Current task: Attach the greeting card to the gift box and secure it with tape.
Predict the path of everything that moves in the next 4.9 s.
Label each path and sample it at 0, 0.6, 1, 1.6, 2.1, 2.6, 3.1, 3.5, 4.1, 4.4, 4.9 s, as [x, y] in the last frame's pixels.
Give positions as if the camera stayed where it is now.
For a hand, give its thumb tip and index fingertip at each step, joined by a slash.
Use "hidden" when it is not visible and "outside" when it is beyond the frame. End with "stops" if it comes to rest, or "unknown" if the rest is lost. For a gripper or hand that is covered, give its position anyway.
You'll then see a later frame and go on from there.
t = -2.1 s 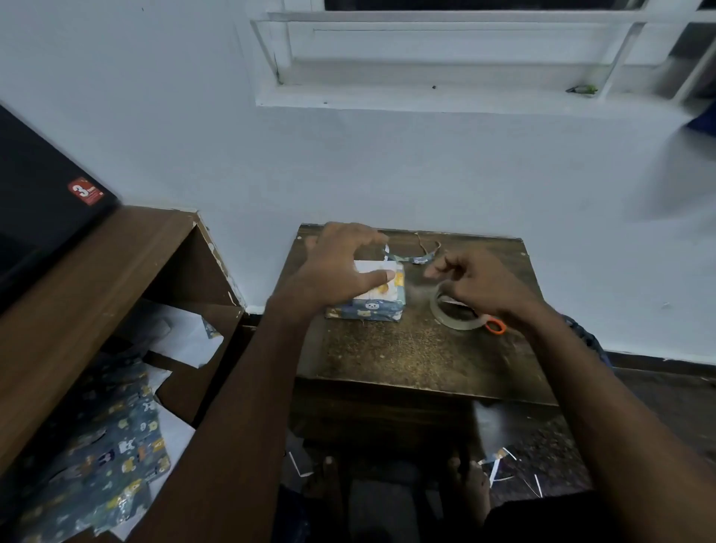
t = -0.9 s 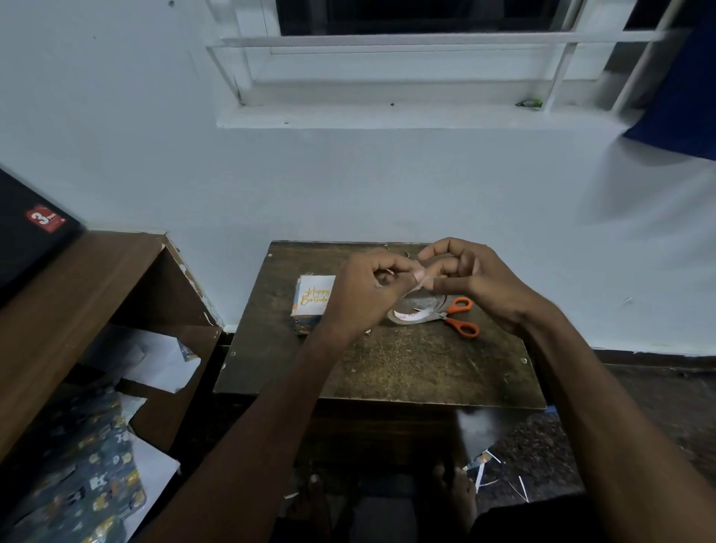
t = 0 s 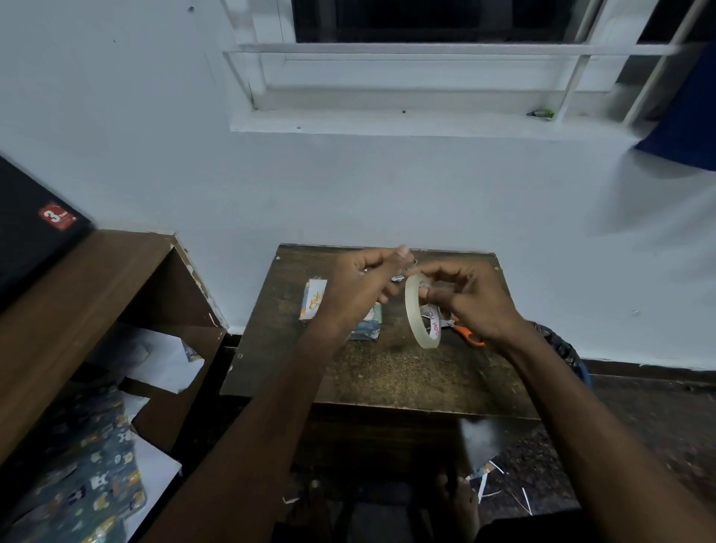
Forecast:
clear tape roll: [423, 311] [417, 321] [413, 322] [414, 329] [414, 329] [414, 330] [414, 329] [415, 330] [413, 330] [411, 329] [415, 336]
orange-handled scissors: [454, 326] [454, 326] [454, 326] [460, 334] [455, 330] [459, 326] [459, 311] [450, 308] [450, 307] [467, 319] [463, 338]
small piece of clear tape: hidden hidden hidden hidden hidden hidden hidden hidden [423, 271] [418, 264] [408, 258]
left hand: [399, 251]/[407, 258] [397, 252]/[398, 256] [415, 290]/[415, 269] [400, 281]/[429, 272] [401, 273]/[427, 269] [397, 269]/[424, 268] [393, 266]/[422, 267] [397, 265]/[426, 268] [397, 265]/[425, 263] [407, 281]/[418, 255] [425, 304]/[425, 260]
right hand: [421, 290]/[412, 273] [417, 302]/[404, 293] [442, 310]/[426, 291] [468, 338]/[464, 323] [455, 332]/[463, 323] [467, 331]/[456, 322] [459, 329]/[453, 308] [455, 319]/[444, 300] [453, 327]/[450, 302] [467, 320]/[464, 310] [424, 326]/[413, 285]

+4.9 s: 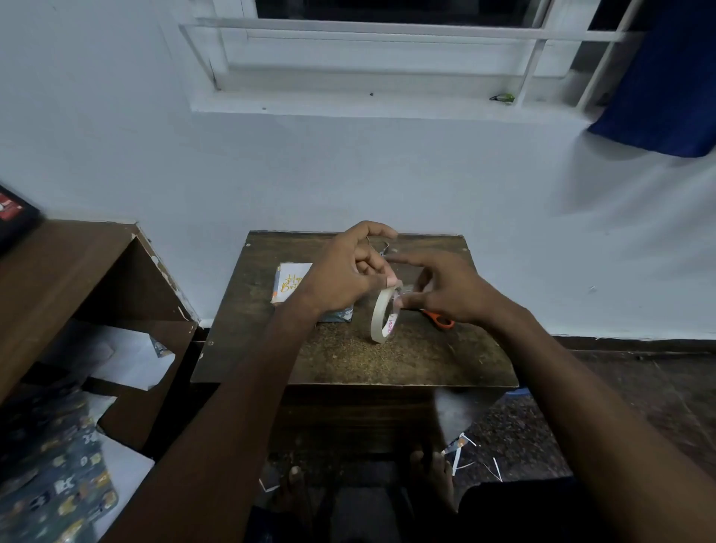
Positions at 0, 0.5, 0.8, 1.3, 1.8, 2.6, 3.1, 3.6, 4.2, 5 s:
clear tape roll: [386, 312] [387, 304] [393, 290] [392, 292] [373, 310] [373, 310] [373, 310] [373, 310] [373, 310] [397, 282]
small piece of clear tape: [377, 237] [368, 232] [363, 228] [365, 230] [333, 253] [339, 260] hidden hidden hidden hidden
left hand: [395, 282]/[394, 239] [388, 266]/[371, 219] [390, 258]/[358, 221] [352, 258]/[363, 222] [328, 279]/[331, 249] [335, 291]/[333, 255] [342, 288]/[339, 260] [336, 276]/[334, 253] [330, 266]/[335, 256] [372, 259]/[383, 254]
right hand: [395, 304]/[383, 265] [391, 283]/[394, 293] [393, 280]/[388, 272] [392, 307]/[387, 288] [347, 291]/[349, 280] [341, 283]/[338, 270] [340, 282]/[335, 278] [344, 286]/[337, 281] [366, 281]/[337, 275] [407, 281]/[403, 283]

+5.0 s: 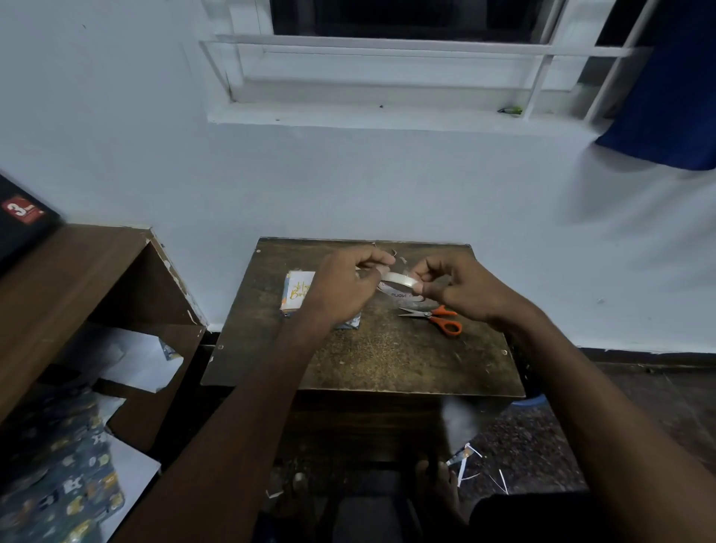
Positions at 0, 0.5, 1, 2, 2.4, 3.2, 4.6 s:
clear tape roll: [405, 290] [404, 292] [394, 305] [386, 303] [389, 303] [389, 304] [400, 285]
orange-handled scissors: [433, 316] [433, 316] [433, 316] [433, 282] [430, 282] [426, 277] [427, 319]
left hand: [381, 267]/[391, 262] [400, 266]/[400, 266] [399, 261]/[396, 248] [372, 275]/[394, 255] [373, 278]/[396, 254] [392, 275]/[399, 243] [397, 260]/[377, 219]
right hand: [414, 289]/[411, 291] [408, 291]/[405, 284] [402, 289]/[409, 294] [456, 296]/[440, 284] [444, 303]/[430, 282] [437, 293]/[424, 273] [405, 285]/[399, 271]

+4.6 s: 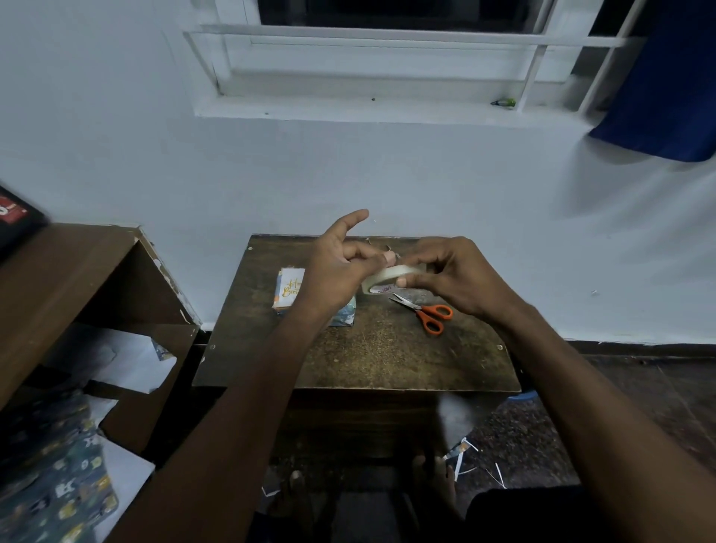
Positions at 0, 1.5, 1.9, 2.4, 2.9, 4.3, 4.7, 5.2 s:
clear tape roll: [394, 281] [397, 301] [397, 301] [397, 301] [397, 301] [414, 295] [429, 284] [415, 294]
left hand: [391, 255]/[370, 214] [292, 289]/[290, 255] [293, 293]/[291, 263] [296, 290]/[291, 271] [296, 288]/[293, 271] [409, 275]/[420, 269] [434, 262]/[435, 259] [418, 250]/[422, 248]
right hand: [399, 281]/[393, 267] [314, 285]/[293, 274] [316, 288]/[296, 271] [304, 290]/[289, 269] [306, 289]/[289, 271] [416, 297]/[418, 297] [437, 268]/[434, 273] [422, 277]/[421, 276]

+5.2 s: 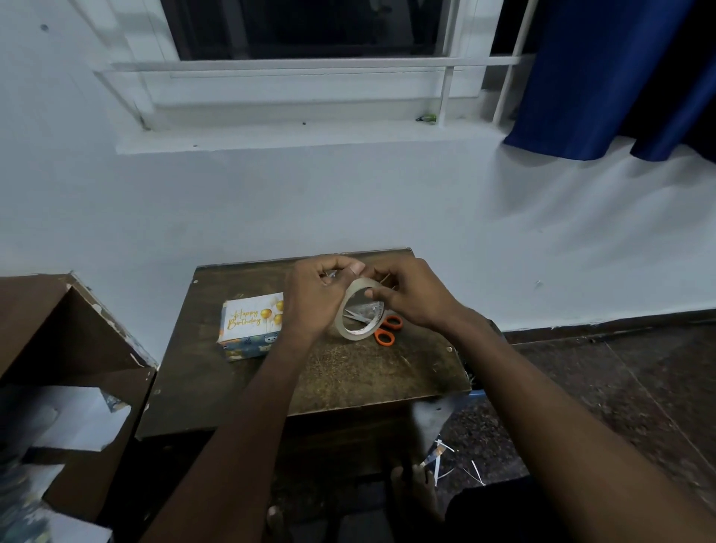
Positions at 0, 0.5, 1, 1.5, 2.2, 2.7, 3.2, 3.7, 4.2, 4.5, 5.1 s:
clear tape roll: [359, 309] [362, 308] [359, 308] [364, 320] [332, 325] [330, 323] [333, 322] [333, 323] [332, 324] [331, 323] [321, 330]
orange-handled scissors: [379, 326] [379, 326] [379, 326] [379, 326] [373, 325] [383, 306] [370, 296] [366, 292] [366, 290] [368, 291] [373, 327]
left hand: [357, 265]/[361, 264] [360, 268]/[360, 269] [353, 265]/[353, 271] [350, 275]/[350, 268] [330, 291]/[339, 273] [302, 288]/[334, 270] [306, 278]/[336, 268] [313, 276]/[343, 269] [316, 272]/[340, 264] [325, 292]/[329, 251] [318, 292]/[322, 250]
right hand: [366, 291]/[365, 290] [371, 286]/[357, 281] [369, 287]/[354, 285] [370, 299]/[373, 307] [389, 323]/[385, 317] [391, 310]/[389, 305] [383, 322]/[375, 304] [379, 307]/[366, 295] [380, 301]/[365, 291] [382, 311]/[371, 293] [377, 319]/[370, 298]

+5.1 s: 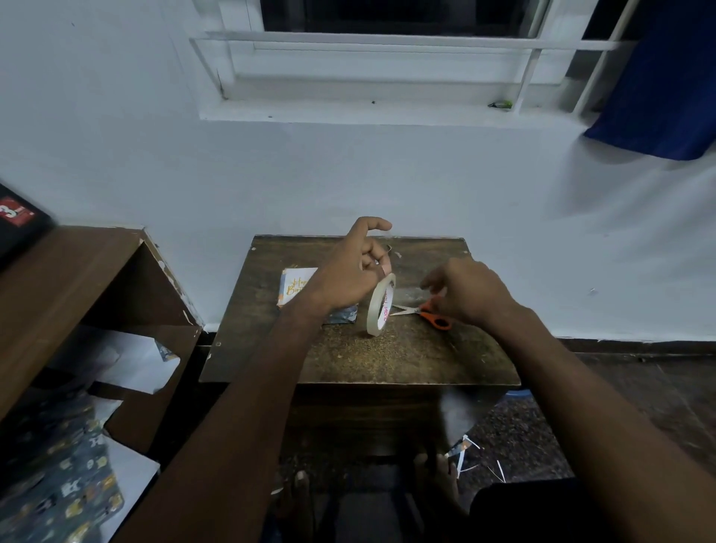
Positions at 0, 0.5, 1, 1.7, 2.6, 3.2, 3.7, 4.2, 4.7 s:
clear tape roll: [380, 305] [383, 290] [394, 279] [364, 315] [364, 315] [364, 315] [364, 315] [364, 315] [377, 305]
small piece of clear tape: [388, 235] hidden hidden [335, 261] [284, 306] [284, 307] [284, 307] hidden hidden
left hand: [377, 269]/[386, 228] [382, 248]/[374, 210] [384, 250]/[365, 208] [304, 279]/[333, 266] [259, 303]/[292, 301] [257, 304]/[291, 297] [294, 293]/[293, 285] [288, 271]/[297, 260] [339, 273]/[348, 265]
right hand: [428, 303]/[422, 283] [399, 268]/[393, 270] [403, 272]/[396, 263] [352, 315]/[371, 304] [299, 308]/[300, 297] [285, 311]/[299, 297] [290, 311]/[302, 297] [312, 298]/[308, 297] [385, 326]/[383, 314]

